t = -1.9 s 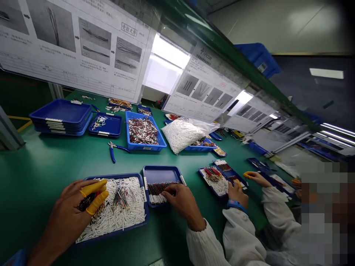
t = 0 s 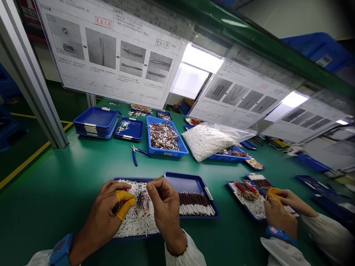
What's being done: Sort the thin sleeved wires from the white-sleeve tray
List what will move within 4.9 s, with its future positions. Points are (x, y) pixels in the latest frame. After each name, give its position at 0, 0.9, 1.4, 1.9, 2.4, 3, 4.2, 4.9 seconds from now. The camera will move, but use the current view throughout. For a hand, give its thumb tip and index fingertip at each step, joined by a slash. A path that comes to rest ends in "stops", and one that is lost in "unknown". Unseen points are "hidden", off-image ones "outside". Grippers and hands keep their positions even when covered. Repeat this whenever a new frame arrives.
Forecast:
small bunch of thin wires: (146, 186) (144, 184) (131, 178) (130, 177) (131, 180) (129, 181) (147, 178) (149, 176)
left hand: (132, 200)/(133, 199) (133, 202)/(132, 204) (123, 189)/(123, 188) (122, 189)/(123, 186) (124, 190)/(125, 187) (124, 189)/(125, 186) (130, 198)/(131, 196) (131, 197)/(131, 197)
right hand: (148, 182)/(147, 190) (148, 178)/(149, 185) (134, 187)/(131, 190) (139, 185)/(136, 186) (133, 192)/(127, 191) (127, 195)/(123, 194) (151, 172)/(149, 173) (153, 173)/(150, 171)

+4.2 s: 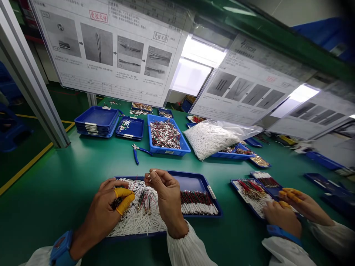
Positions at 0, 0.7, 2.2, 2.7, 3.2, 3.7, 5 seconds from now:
left hand: (131, 197)/(131, 195) (132, 197)/(132, 196) (134, 200)/(134, 200) (133, 198)/(133, 199) (134, 203)/(131, 208) (134, 204)/(131, 210) unknown
right hand: (152, 171)/(150, 172) (153, 172)/(151, 170) (148, 175)/(146, 174) (147, 176)/(143, 173) (150, 173)/(145, 171) (145, 176)/(142, 173) unknown

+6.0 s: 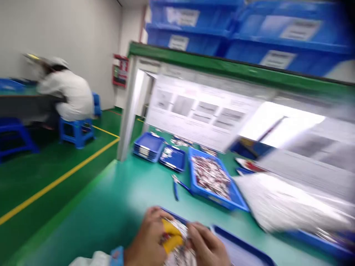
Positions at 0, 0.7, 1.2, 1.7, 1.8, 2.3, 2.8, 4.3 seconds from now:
bundle of red and black wires: hidden (169, 240) (168, 240) (172, 242) (175, 245) (175, 247) (166, 238) (176, 242)
small bunch of thin wires: hidden (194, 227) (193, 227) (191, 227) (191, 229) (194, 232) (214, 244) hidden
left hand: (182, 241)/(185, 239) (183, 238)/(185, 239) (181, 238)/(183, 236) (185, 239)/(185, 233) (180, 232)/(185, 234) (181, 238)/(185, 241) (178, 248)/(177, 225) (174, 219)/(166, 190)

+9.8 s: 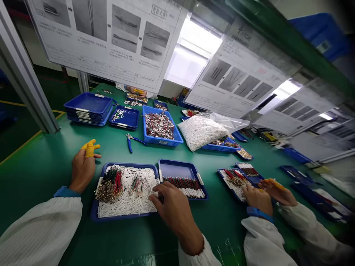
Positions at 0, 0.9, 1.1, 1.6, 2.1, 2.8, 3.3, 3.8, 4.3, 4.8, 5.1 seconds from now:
bundle of red and black wires: (110, 185) (110, 185) (113, 185) (117, 182) (118, 185) (118, 186) (118, 187) (118, 190) (117, 193) (118, 196) (116, 191)
few thin red and black wires: hidden (157, 173) (148, 167) (137, 169) (145, 170) (144, 172) (148, 170) (148, 171) (147, 172) (147, 173) (151, 169)
right hand: (154, 195)/(153, 193) (158, 176)/(156, 185) (148, 169)/(147, 178) (134, 171)/(132, 177) (148, 165)/(145, 170) (148, 166)/(145, 172) (150, 165)/(147, 166) (152, 167)/(150, 173) (152, 168)/(151, 173) (147, 172)/(150, 180) (160, 166)/(153, 161)

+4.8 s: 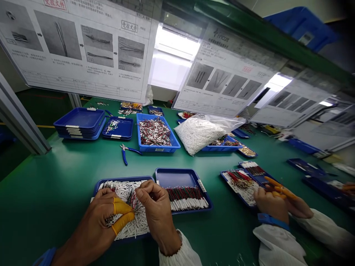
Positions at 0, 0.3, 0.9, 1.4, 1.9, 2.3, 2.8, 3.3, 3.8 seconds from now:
bundle of red and black wires: (111, 217) (108, 211) (109, 211) (109, 210) (109, 212) (110, 212) (110, 213) (109, 212) (106, 208)
few thin red and black wires: (136, 191) (142, 186) (137, 189) (139, 188) (138, 190) stops
left hand: (132, 214)/(131, 220) (129, 207)/(130, 209) (132, 209)/(131, 211) (132, 209)/(130, 212) (132, 211)/(131, 216) (132, 211)/(130, 217) (133, 212)/(129, 217) (132, 209)/(128, 217) (129, 202)/(128, 208)
right hand: (136, 191)/(141, 199) (150, 182)/(145, 176) (139, 190)/(138, 186) (148, 183)/(142, 181) (138, 192)/(141, 199) (138, 193)/(138, 186) (141, 190)/(143, 195) (142, 189)/(142, 192) (142, 188)/(139, 189)

